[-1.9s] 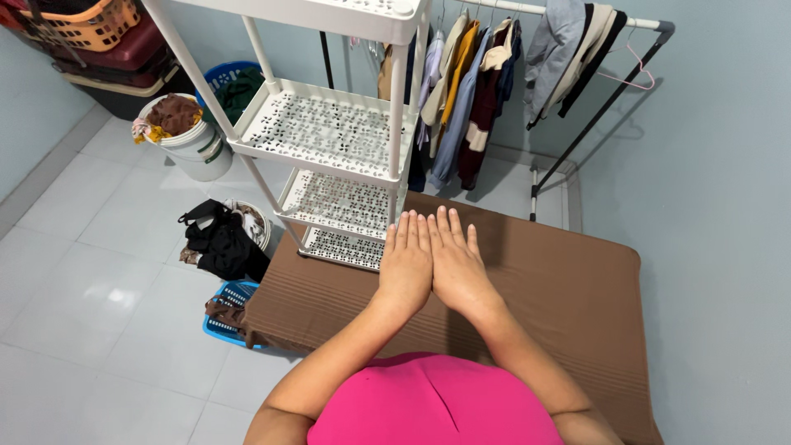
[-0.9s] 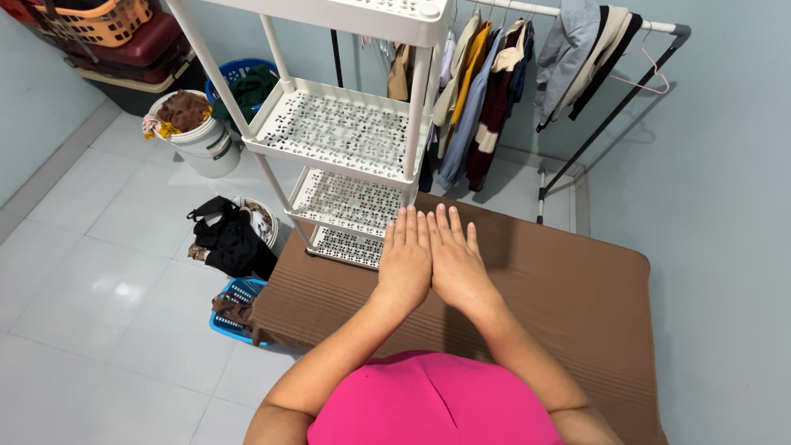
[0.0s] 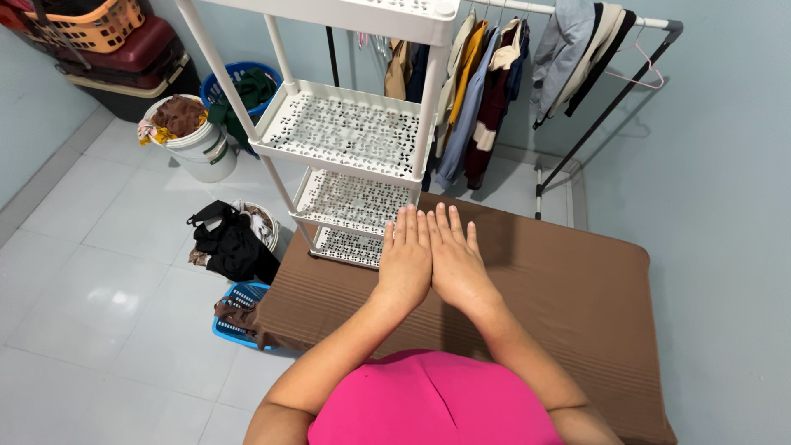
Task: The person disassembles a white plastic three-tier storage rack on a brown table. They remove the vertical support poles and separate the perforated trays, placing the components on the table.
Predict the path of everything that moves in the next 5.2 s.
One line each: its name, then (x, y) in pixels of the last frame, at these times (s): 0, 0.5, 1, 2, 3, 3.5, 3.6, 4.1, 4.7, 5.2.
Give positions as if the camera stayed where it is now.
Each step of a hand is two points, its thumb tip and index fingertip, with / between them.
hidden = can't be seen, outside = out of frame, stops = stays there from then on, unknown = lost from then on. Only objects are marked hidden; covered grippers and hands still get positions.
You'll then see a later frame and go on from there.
white plastic tiered storage rack: (347, 158) (347, 158) (347, 158) (384, 190) (436, 263) (450, 263) (449, 264) (442, 284) (439, 277) (432, 269)
white perforated tray: (346, 15) (346, 15) (346, 15) (555, 75) (601, 248) (625, 268) (623, 271) (621, 271) (598, 288) (580, 301)
white support pole: (428, 114) (428, 114) (428, 114) (529, 173) (553, 312) (562, 326) (559, 327) (562, 336) (541, 344) (519, 346)
white support pole: (219, 69) (219, 69) (219, 69) hidden (557, 205) (573, 221) (573, 225) (568, 230) (555, 238) (549, 245)
white support pole: (279, 49) (279, 49) (279, 49) hidden hidden (557, 235) (556, 238) (553, 245) (540, 254) (532, 262)
left hand: (421, 252)/(420, 212) (410, 247)/(412, 202) (289, 174)/(255, 167) (373, 102)/(363, 117) (496, 228)/(474, 230) (494, 245)/(475, 240) (490, 247)/(472, 243) (414, 286)/(402, 257) (374, 290)/(370, 275) (372, 270)/(370, 262)
right hand: (435, 256)/(431, 213) (423, 245)/(422, 206) (426, 188)/(414, 183) (490, 236)/(466, 235) (498, 336)/(482, 336) (548, 316)/(543, 314) (551, 313)/(547, 311) (558, 315)/(587, 305) (559, 330)/(580, 333) (546, 338)/(559, 331)

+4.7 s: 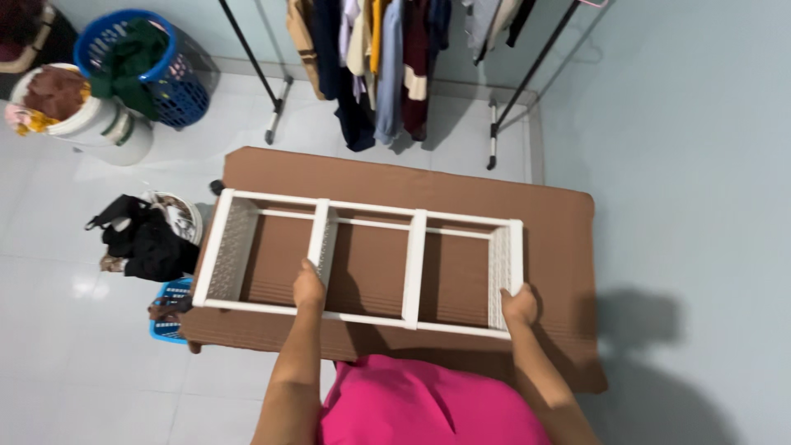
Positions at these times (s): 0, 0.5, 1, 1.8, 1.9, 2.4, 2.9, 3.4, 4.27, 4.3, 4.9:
white plastic tiered storage rack: (365, 262) (357, 255) (358, 249) (355, 244) (356, 244) (361, 245) (368, 244) (358, 250) (343, 251) stops
white perforated tray: (508, 274) (492, 293) (494, 295) (506, 290) (508, 288) (515, 284) (521, 285) (506, 292) (500, 296) stops
white support pole: (461, 330) (442, 336) (439, 333) (427, 322) (430, 322) (437, 320) (442, 320) (437, 332) (430, 339) stops
white support pole: (467, 219) (463, 229) (469, 233) (478, 225) (478, 224) (481, 221) (487, 222) (475, 223) (458, 224) stops
white support pole: (459, 232) (452, 244) (456, 244) (467, 240) (467, 239) (475, 238) (480, 236) (471, 236) (448, 228) (448, 228) hidden
left hand: (309, 276)/(304, 260) (304, 255)/(302, 246) (377, 274)/(374, 259) (473, 347)/(474, 328) (479, 343)/(478, 327) (491, 337)/(487, 327) (498, 330)/(483, 316) (478, 249)/(473, 234) (493, 239)/(486, 235) stops
right hand: (500, 287)/(520, 288) (485, 300)/(498, 290) (484, 321)/(510, 312) (481, 321)/(492, 319) (484, 321)/(490, 322) (492, 316)/(505, 315) (493, 312)/(506, 304) (499, 247)/(516, 234) (488, 253)/(512, 235) stops

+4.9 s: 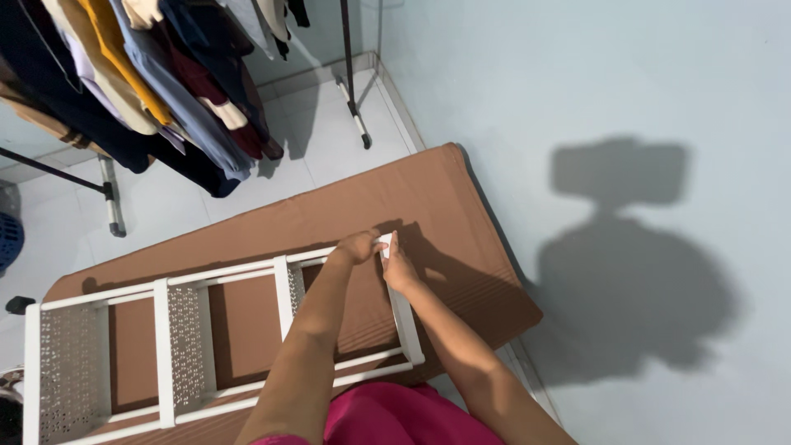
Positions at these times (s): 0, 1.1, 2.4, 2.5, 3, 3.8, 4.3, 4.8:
white plastic tiered storage rack: (225, 341) (223, 340) (216, 322) (218, 321) (218, 321) (173, 356) (169, 366) (178, 366)
white perforated tray: (404, 307) (405, 309) (405, 306) (405, 305) (406, 300) (412, 279) (426, 273) (437, 222)
white support pole: (365, 358) (358, 362) (364, 357) (365, 356) (366, 345) (357, 348) (405, 346) (417, 305)
white support pole: (358, 377) (355, 380) (360, 371) (359, 369) (361, 367) (359, 380) (355, 379) (367, 396)
white support pole: hidden (333, 258) (330, 254) (329, 253) (331, 254) (337, 260) (346, 269) (346, 269)
left hand: (386, 245)/(377, 238) (376, 275)/(372, 269) (376, 245)/(368, 238) (375, 244)/(368, 238) (382, 249)/(374, 239) (404, 350)/(403, 335) (409, 352)/(415, 335) (344, 340)/(341, 330)
right hand: (384, 260)/(398, 231) (389, 271)/(402, 254) (387, 265)/(393, 255) (387, 264)/(393, 253) (390, 260)/(396, 247) (407, 317)/(421, 290) (435, 320)/(437, 308) (437, 260)/(444, 255)

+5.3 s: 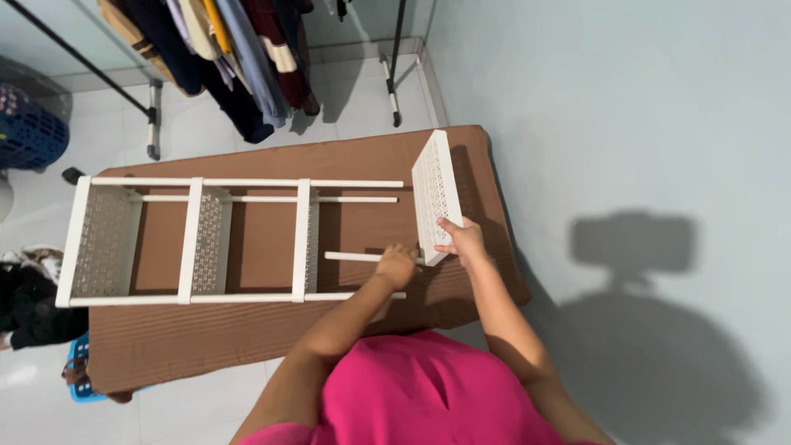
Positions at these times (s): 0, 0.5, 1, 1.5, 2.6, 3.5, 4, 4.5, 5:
white perforated tray: (438, 195) (429, 190) (471, 202) (460, 219) stops
white support pole: (371, 257) (358, 261) (351, 261) (368, 251) (436, 213) stops
left hand: (420, 269)/(414, 254) (414, 261)/(412, 255) (385, 262)/(388, 253) (375, 251)/(378, 238) (301, 267)/(291, 252) (316, 294)/(302, 266) (319, 296)/(307, 277) (319, 295)/(308, 285) (320, 294)/(309, 285)
right hand: (441, 220)/(440, 218) (432, 223)/(433, 220) (449, 229)/(459, 223) (444, 263)/(441, 258) (442, 232)/(452, 231) (391, 249)/(384, 239) (358, 294)/(364, 289) (348, 296)/(367, 298) (345, 293)/(371, 305)

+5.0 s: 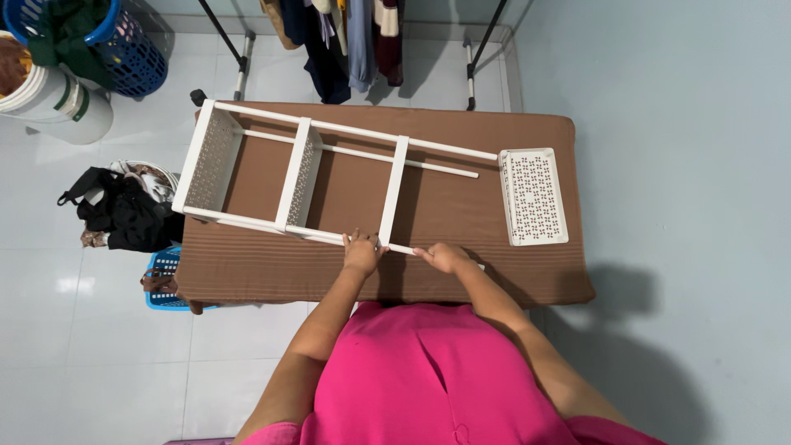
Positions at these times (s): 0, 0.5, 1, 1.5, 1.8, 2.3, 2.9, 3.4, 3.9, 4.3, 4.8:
white plastic tiered storage rack: (297, 177) (296, 176) (296, 174) (295, 176) (295, 175) (300, 172) (306, 167) (317, 170) (314, 166) (302, 170) (288, 169)
white support pole: (435, 256) (437, 253) (437, 251) (436, 251) (466, 257) (517, 228) (531, 205) (521, 197) stops
left hand: (387, 248)/(376, 238) (389, 247)/(378, 233) (387, 247)/(377, 241) (386, 247)/(375, 235) (384, 246)/(373, 227) (392, 235)/(380, 207) (394, 226)/(371, 189) (407, 237)/(375, 197) (407, 235)/(379, 194) (404, 232)/(379, 193) (387, 222)/(370, 188)
right hand: (415, 251)/(434, 268) (418, 250)/(436, 260) (417, 252)/(436, 252) (415, 253)/(435, 252) (450, 251)/(461, 263) (513, 243)/(518, 240) (522, 218)/(523, 217) (518, 212)/(522, 205) (487, 151)/(488, 143) (410, 158)/(411, 146) (403, 156)/(416, 161)

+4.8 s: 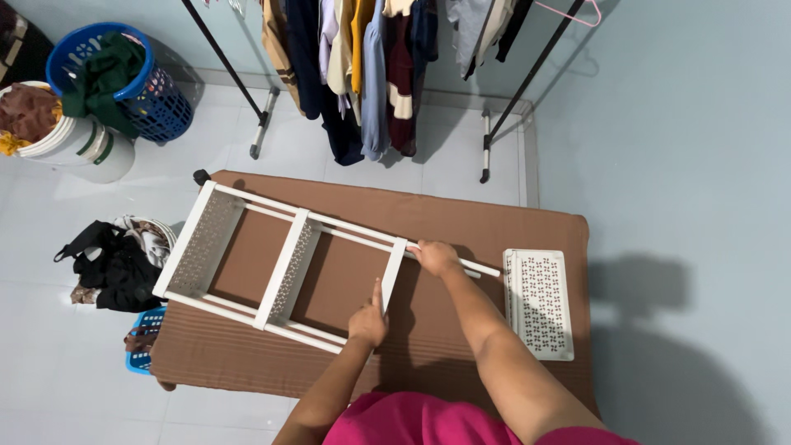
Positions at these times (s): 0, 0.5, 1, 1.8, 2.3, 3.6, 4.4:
white support pole: (454, 260) (454, 260) (453, 263) (501, 271) (535, 296) (534, 297) hidden
white support pole: (445, 265) (445, 265) (445, 265) (445, 265) (445, 265) (448, 278) (520, 286)
left hand: (386, 315)/(372, 278) (389, 315)/(375, 279) (385, 317)/(375, 282) (417, 281)/(412, 247) (418, 275)/(402, 243) (402, 273)/(385, 277) (401, 267)/(384, 272)
right hand: (409, 247)/(422, 250) (409, 244)/(422, 257) (413, 247)/(428, 263) (490, 265)/(496, 251) (522, 291)/(526, 277) (442, 279)/(453, 289) (515, 299)/(518, 304)

